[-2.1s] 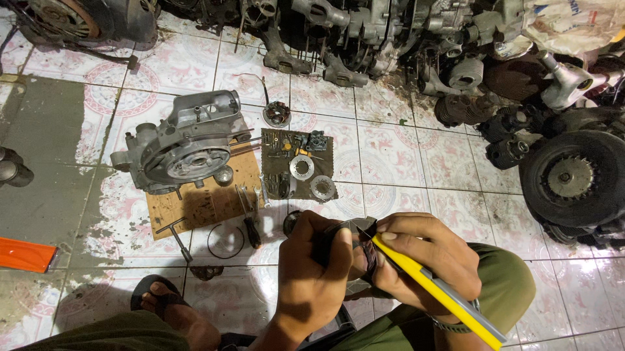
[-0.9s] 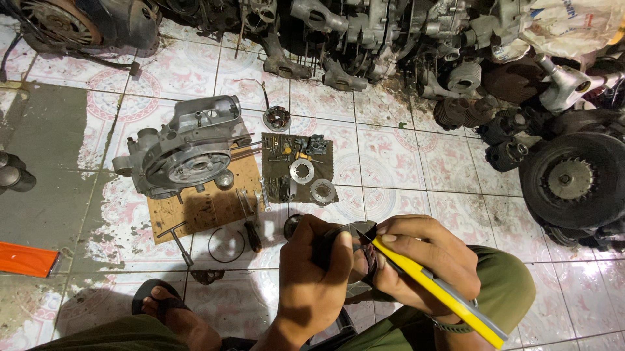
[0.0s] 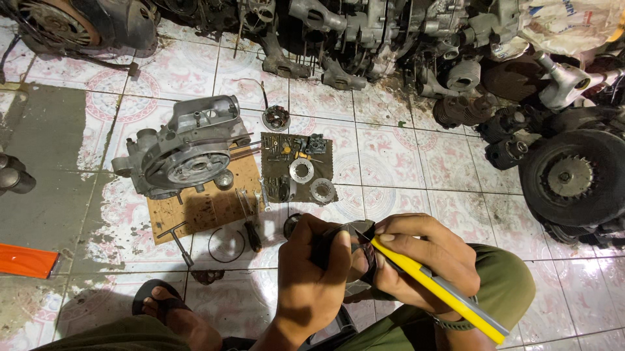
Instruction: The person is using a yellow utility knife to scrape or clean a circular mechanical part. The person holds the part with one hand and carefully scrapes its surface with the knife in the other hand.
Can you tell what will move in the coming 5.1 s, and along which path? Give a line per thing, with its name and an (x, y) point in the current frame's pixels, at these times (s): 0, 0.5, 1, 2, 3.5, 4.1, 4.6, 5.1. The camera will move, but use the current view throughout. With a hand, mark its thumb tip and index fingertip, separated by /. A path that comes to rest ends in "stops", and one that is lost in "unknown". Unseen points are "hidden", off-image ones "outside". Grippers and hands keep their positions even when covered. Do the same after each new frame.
yellow utility knife: (434, 287) (434, 286) (430, 287) (425, 283) (426, 283) (429, 287) (429, 288) (459, 237)
left hand: (342, 240)/(337, 246) (343, 238)/(338, 245) (340, 239)/(336, 246) (342, 239)/(336, 249) (343, 237)/(338, 246) (342, 236)/(337, 246) (342, 236)/(337, 245) (344, 231)/(342, 235)
right hand: (379, 258)/(385, 246) (379, 260)/(385, 244) (376, 257)/(380, 243) (374, 258)/(381, 244) (375, 254)/(379, 241) (375, 256)/(380, 242) (374, 258)/(381, 243) (413, 221)/(423, 205)

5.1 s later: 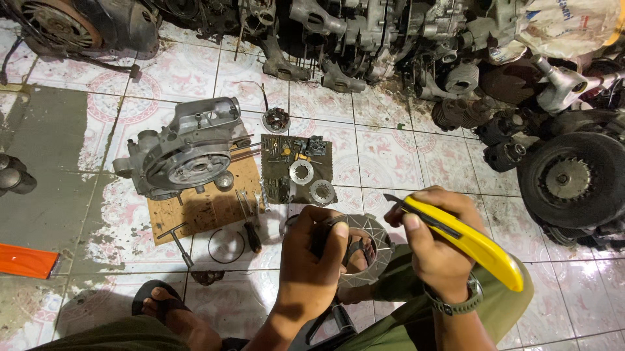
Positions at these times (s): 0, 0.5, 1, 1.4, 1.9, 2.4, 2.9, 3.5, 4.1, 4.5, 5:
yellow utility knife: (457, 235) (427, 242) (439, 234) (443, 229) (471, 240) (455, 258) (446, 264) (438, 269) (435, 270) (435, 270) (429, 275)
grooved ring-shaped clutch friction plate: (355, 250) (344, 246) (351, 242) (355, 243) (359, 235) (352, 242) stops
left hand: (345, 228)/(342, 233) (352, 227)/(336, 228) (288, 196)/(306, 209) (319, 210)/(340, 213) (341, 237)/(336, 225) (341, 231)/(349, 223) (345, 236)/(344, 223) (343, 234)/(343, 223) (340, 234)/(344, 224) (333, 234)/(342, 227) (332, 235)/(339, 225)
right hand: (413, 219)/(422, 203) (374, 228)/(377, 211) (384, 222)/(391, 205) (386, 220)/(394, 202) (414, 212)/(426, 194) (387, 237)/(404, 221) (375, 239)/(390, 225) (375, 237)/(389, 227) (372, 237)/(388, 228) (372, 234)/(385, 229) (366, 242)/(381, 231)

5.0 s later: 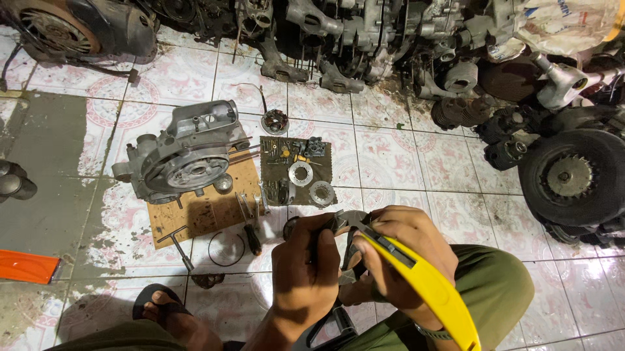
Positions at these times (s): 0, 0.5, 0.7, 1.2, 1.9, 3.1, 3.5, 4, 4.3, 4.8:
yellow utility knife: (424, 279) (419, 282) (419, 281) (410, 285) (412, 288) (411, 286) (429, 281) (460, 272) (438, 282) (429, 280)
grooved ring-shaped clutch friction plate: (346, 247) (345, 248) (343, 247) (342, 247) (343, 248) (342, 248) (345, 248) (374, 241) (375, 229) (373, 225)
left hand: (327, 238)/(334, 228) (324, 237)/(335, 228) (316, 234)/(337, 231) (315, 234)/(334, 234) (318, 236)/(335, 230) (316, 235)/(333, 227) (317, 235)/(334, 227) (356, 259)/(359, 209) (357, 249)/(362, 239) (352, 249)/(348, 261)
right hand: (361, 246)/(375, 234) (359, 247)/(372, 238) (359, 245)/(372, 236) (353, 252)/(366, 242) (355, 252)/(367, 244) (349, 253)/(364, 247) (365, 260)/(379, 243) (392, 236)/(408, 226) (374, 251)/(392, 237) (368, 247)/(384, 234)

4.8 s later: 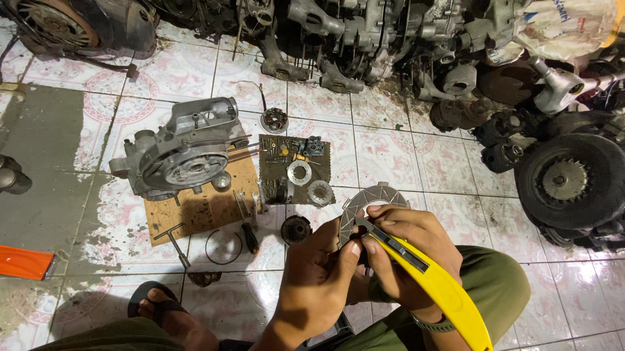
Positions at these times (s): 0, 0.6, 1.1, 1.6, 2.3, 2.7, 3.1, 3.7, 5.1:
yellow utility knife: (432, 279) (426, 282) (426, 284) (424, 284) (416, 287) (417, 287) (414, 290) stops
left hand: (354, 247)/(351, 260) (351, 249)/(355, 253) (353, 247)/(358, 252) (349, 248)/(340, 266) (345, 251)/(353, 256) (344, 252)/(348, 261) (344, 254)/(352, 259) (341, 252)/(345, 261) (344, 255)/(347, 263)
right hand: (371, 246)/(387, 233) (366, 247)/(380, 238) (367, 244)/(382, 235) (365, 245)/(381, 238) (358, 249)/(373, 242) (358, 250)/(371, 242) (352, 255)/(368, 242) (355, 251)/(369, 242) (352, 257)/(366, 246)

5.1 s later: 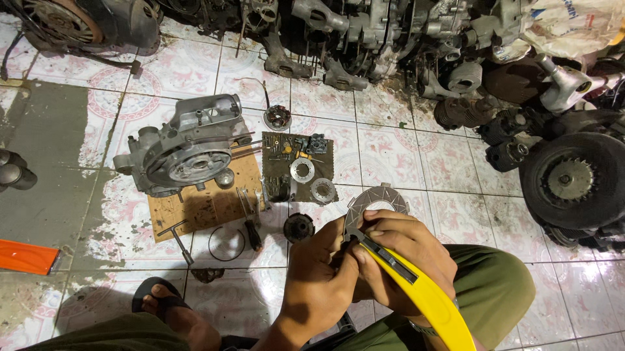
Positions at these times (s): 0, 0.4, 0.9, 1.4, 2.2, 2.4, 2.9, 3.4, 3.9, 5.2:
yellow utility knife: (420, 290) (422, 290) (421, 292) (424, 292) (419, 291) (420, 290) (421, 288) (421, 291) (421, 292) (475, 280)
left hand: (350, 253)/(352, 261) (352, 252)/(354, 261) (348, 255)/(349, 263) (350, 256)/(352, 263) (348, 251)/(346, 262) (350, 249)/(343, 264) (350, 249)/(345, 264) (348, 252)/(337, 265) (347, 252)/(342, 265) (363, 246)/(373, 246)
right hand: (359, 255)/(373, 244) (359, 256)/(375, 243) (357, 257)/(371, 246) (361, 260)/(373, 248) (362, 252)/(376, 242) (362, 251)/(376, 242) (368, 246)/(379, 241) (364, 249)/(379, 242) (362, 253)/(376, 243) (403, 241)/(418, 229)

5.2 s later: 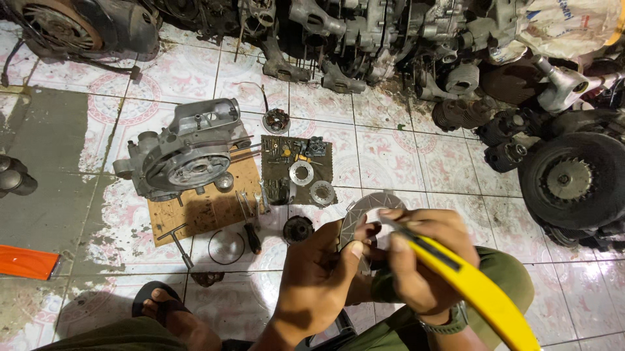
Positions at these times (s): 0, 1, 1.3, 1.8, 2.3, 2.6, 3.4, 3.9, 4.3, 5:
yellow utility knife: (467, 279) (456, 255) (472, 255) (439, 279) (436, 279) (431, 279) (422, 284) (420, 285) stops
grooved ring-shaped clutch friction plate: (374, 230) (373, 246) (375, 237) (353, 251) (354, 253) (350, 254) (347, 255) stops
left hand: (358, 248)/(368, 247) (330, 218)/(373, 246) (353, 236)/(354, 232) (340, 232)/(349, 231) (335, 233)/(350, 228) (330, 226)/(349, 226) (330, 225)/(340, 254) (330, 227)/(345, 246) stops
right hand: (397, 242)/(412, 230) (407, 211)/(423, 206) (426, 209)/(445, 203) (378, 245)/(396, 235) (375, 243)/(392, 234) (370, 246)/(384, 235) (366, 251)/(380, 240) (362, 252)/(380, 241) stops

